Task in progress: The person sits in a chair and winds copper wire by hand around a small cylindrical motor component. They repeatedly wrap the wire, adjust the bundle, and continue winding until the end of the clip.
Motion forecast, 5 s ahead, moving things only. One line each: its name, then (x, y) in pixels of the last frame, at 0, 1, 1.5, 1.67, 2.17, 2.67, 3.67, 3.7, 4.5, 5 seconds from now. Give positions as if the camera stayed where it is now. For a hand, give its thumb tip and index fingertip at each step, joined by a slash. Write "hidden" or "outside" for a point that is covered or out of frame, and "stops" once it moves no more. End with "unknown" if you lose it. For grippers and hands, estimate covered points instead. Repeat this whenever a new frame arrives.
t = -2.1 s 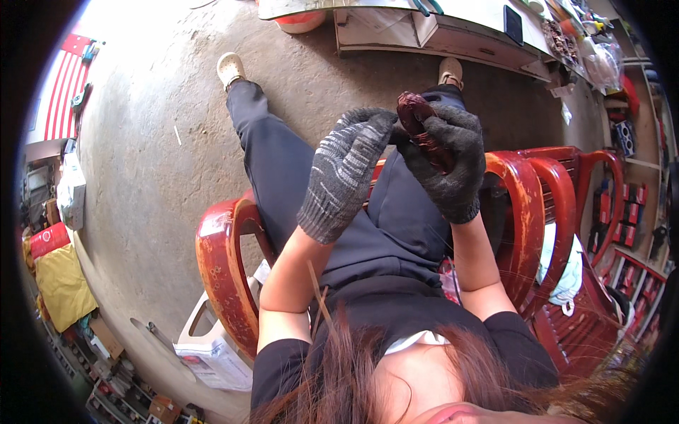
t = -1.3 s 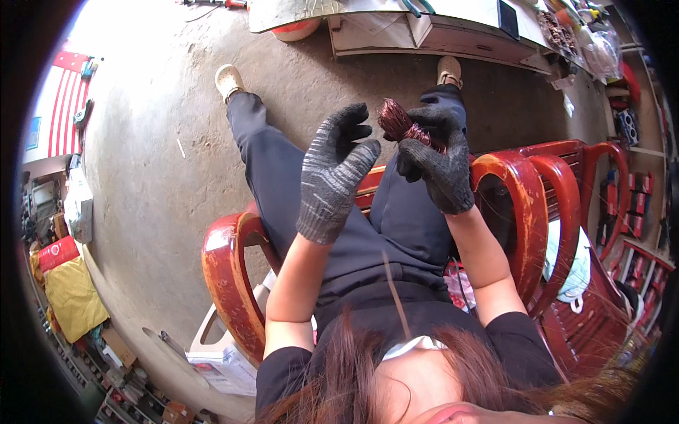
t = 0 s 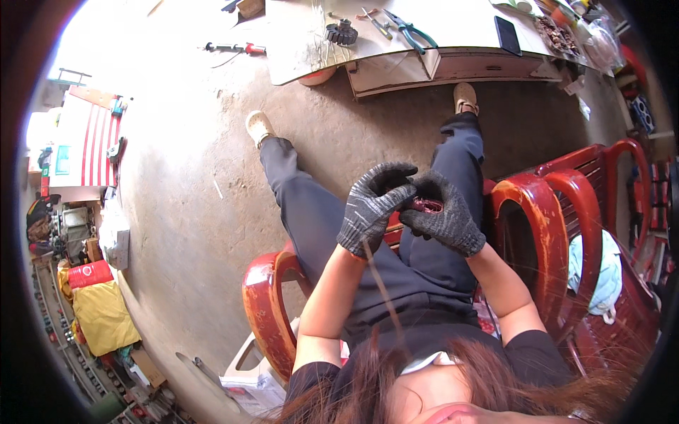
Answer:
copper wire bundle: (422, 205) (437, 138) (444, 134) (443, 136) (437, 142) (425, 157) (413, 167) (413, 167) (414, 194) (425, 198)
slotted motor rotor: (342, 33) (335, 37) (350, 71) (378, 109) (363, 166) (353, 190) (329, 195) (332, 194) (372, 179) (387, 175)
left hand: (410, 192)/(410, 171) (322, 31)/(328, 27) (323, 77)/(344, 67) (353, 120)/(368, 107) (388, 185)/(360, 135) (390, 194)/(356, 147) (369, 200)/(326, 151) (369, 199)/(326, 152) (405, 200)/(369, 119) (418, 199)/(393, 117)
right hand: (405, 217)/(410, 189) (460, 135)/(422, 139) (464, 137)/(432, 129) (461, 141)/(433, 132) (426, 164)/(445, 128) (406, 174)/(439, 136) (424, 181)/(409, 169) (424, 181)/(409, 170) (407, 197)/(395, 199) (406, 211)/(398, 202)

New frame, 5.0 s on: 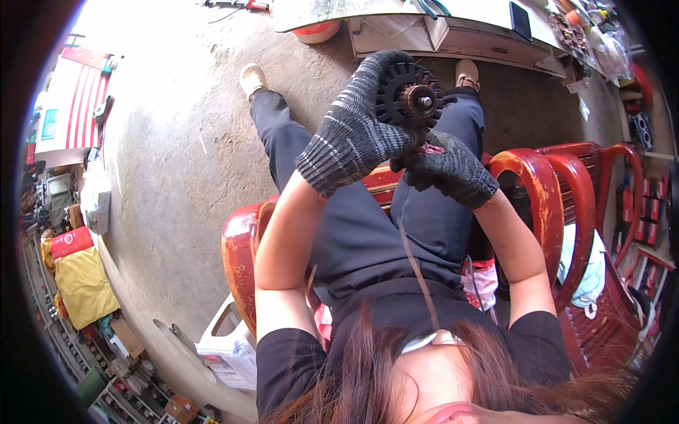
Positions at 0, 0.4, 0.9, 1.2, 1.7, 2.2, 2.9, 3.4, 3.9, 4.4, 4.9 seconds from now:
copper wire bundle: (430, 149) (427, 149) (409, 147) (414, 138) (439, 120) (433, 105) (408, 155) (406, 167) (401, 159) (407, 166) (407, 166)
slotted motor rotor: (408, 99) (413, 94) (414, 102) (404, 102) (385, 134) (394, 127) (394, 177) (395, 180) (394, 179) (394, 179) (393, 187)
left hand: (427, 144)/(408, 58) (430, 132)/(411, 70) (414, 101)/(426, 85) (397, 106)/(408, 89) (364, 118)/(386, 113) (412, 135)/(395, 108) (402, 186)/(390, 164) (401, 187)/(390, 171) (400, 173)/(396, 165) (395, 173)/(392, 169) (372, 163)/(359, 149)
right hand: (411, 159)/(400, 153) (412, 149)/(398, 154) (427, 146)/(400, 153) (441, 139)/(404, 147) (460, 130)/(428, 119) (448, 110)/(422, 100) (410, 159)/(401, 157) (403, 180)/(398, 170) (405, 168)/(398, 166) (406, 166)/(398, 163) (409, 165)/(399, 163)

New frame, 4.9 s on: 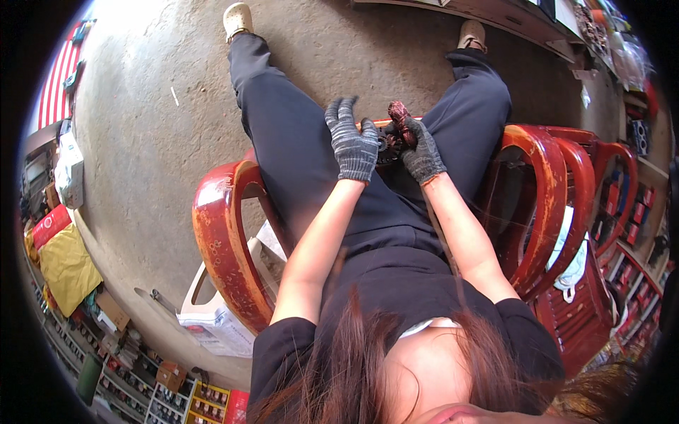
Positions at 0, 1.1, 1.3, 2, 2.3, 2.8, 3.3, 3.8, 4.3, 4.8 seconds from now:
copper wire bundle: (403, 123) (456, 95) (446, 108) (447, 115) (458, 105) (507, 103) (498, 68) (458, 104) (410, 147) (448, 133)
slotted motor rotor: (386, 144) (379, 109) (364, 111) (369, 124) (372, 129) (340, 93) (409, 183) (473, 153) (426, 56) (413, 70)
left hand: (366, 117)/(352, 100) (387, 104)/(357, 96) (369, 105)/(343, 96) (376, 120)/(354, 103) (390, 127)/(351, 109) (327, 85)/(317, 71) (426, 227)/(400, 112) (479, 171)/(504, 84) (442, 51)/(438, 26) (402, 69)/(412, 59)
right hand: (406, 122)/(394, 118) (450, 116)/(454, 94) (434, 127)/(445, 99) (431, 127)/(461, 97) (439, 119)/(468, 96) (485, 105)/(528, 95) (478, 77)/(518, 64) (424, 122)/(446, 96) (415, 164)/(443, 122) (435, 146)/(477, 112)

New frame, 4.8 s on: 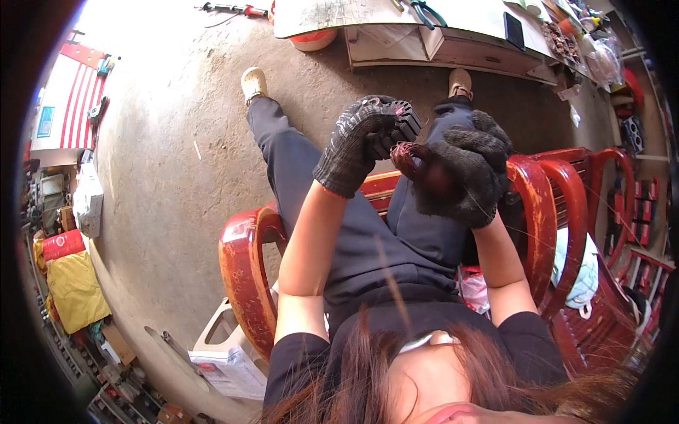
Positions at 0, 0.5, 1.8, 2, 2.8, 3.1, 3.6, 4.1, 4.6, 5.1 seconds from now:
copper wire bundle: (422, 167) (490, 120) (415, 181) (407, 177) (410, 177) (469, 132) (448, 118) (398, 194) (470, 108) (427, 147)
slotted motor rotor: (396, 124) (416, 157) (383, 131) (352, 100) (388, 139) (392, 154) (353, 145) (345, 96) (379, 137) (390, 166)
left hand: (387, 124)/(394, 115) (410, 159)/(418, 136) (415, 143)/(362, 96) (379, 97)/(345, 75) (387, 129)/(389, 124) (396, 138)/(400, 146) (388, 141)/(326, 115) (377, 99)/(339, 73) (371, 121)/(366, 118) (397, 180)/(389, 118)
right hand: (416, 181)/(440, 145) (472, 135)/(489, 115) (396, 186)/(402, 152) (411, 195)/(413, 160) (410, 194)/(414, 156) (456, 147)/(481, 119) (445, 133)/(462, 107) (410, 215)/(403, 177) (445, 133)/(484, 101) (425, 159)/(419, 130)

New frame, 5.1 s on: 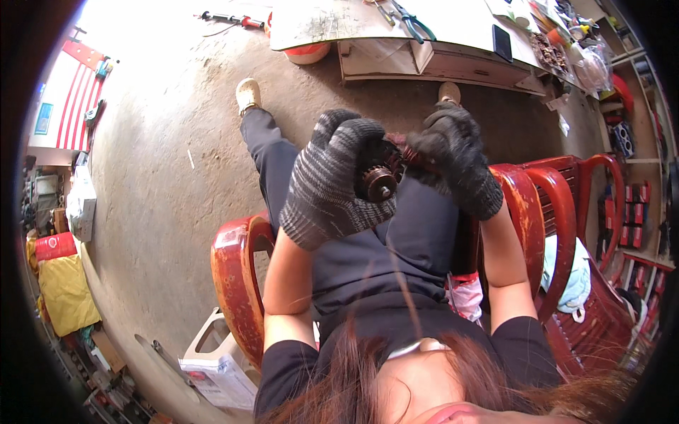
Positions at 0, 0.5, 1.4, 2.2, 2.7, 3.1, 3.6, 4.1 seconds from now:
copper wire bundle: (414, 156) (393, 234) (443, 113) (436, 200) (461, 100) (421, 158) (445, 129) (377, 201)
slotted motor rotor: (378, 173) (356, 183) (378, 182) (363, 132) (379, 186) (360, 162) (389, 164) (357, 149)
left hand: (385, 187)/(377, 127) (359, 202)/(383, 160) (388, 192)/(375, 143) (352, 114)/(365, 118) (397, 193)/(381, 157) (377, 174)/(357, 112) (398, 162)/(383, 141) (376, 149)/(347, 110)
right hand: (413, 168)/(406, 140) (407, 252)/(394, 216) (433, 131)/(452, 105) (464, 221)/(455, 169) (447, 109)/(478, 95) (421, 178)/(420, 150) (436, 158)/(470, 124) (399, 217)/(392, 188)

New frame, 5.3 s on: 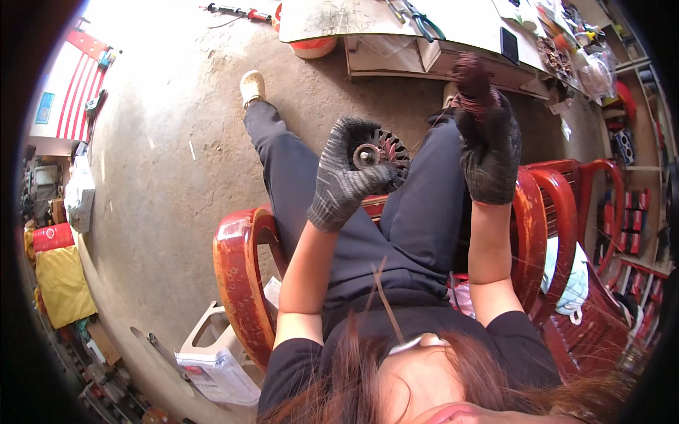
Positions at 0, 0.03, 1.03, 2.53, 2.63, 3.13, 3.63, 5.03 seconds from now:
copper wire bundle: (475, 93) (469, 93) (489, 109) (380, 159) (371, 162) (366, 158) (363, 159) (421, 175)
slotted motor rotor: (379, 160) (380, 158) (371, 153) hidden hidden (383, 129) (372, 128) (371, 160)
left hand: (395, 164)/(378, 135) (397, 165)/(374, 132) (360, 140)/(373, 133) (387, 152)/(399, 147) (386, 159)/(389, 149) (387, 152)/(381, 134) (354, 136)/(365, 136) (386, 175)/(373, 130)
right hand: (486, 115)/(485, 93) (472, 115)/(482, 93) (514, 127)/(482, 102) (378, 188)/(390, 137) (375, 195)/(384, 141) (351, 203)/(374, 136) (373, 185)/(383, 137) (434, 191)/(423, 157)

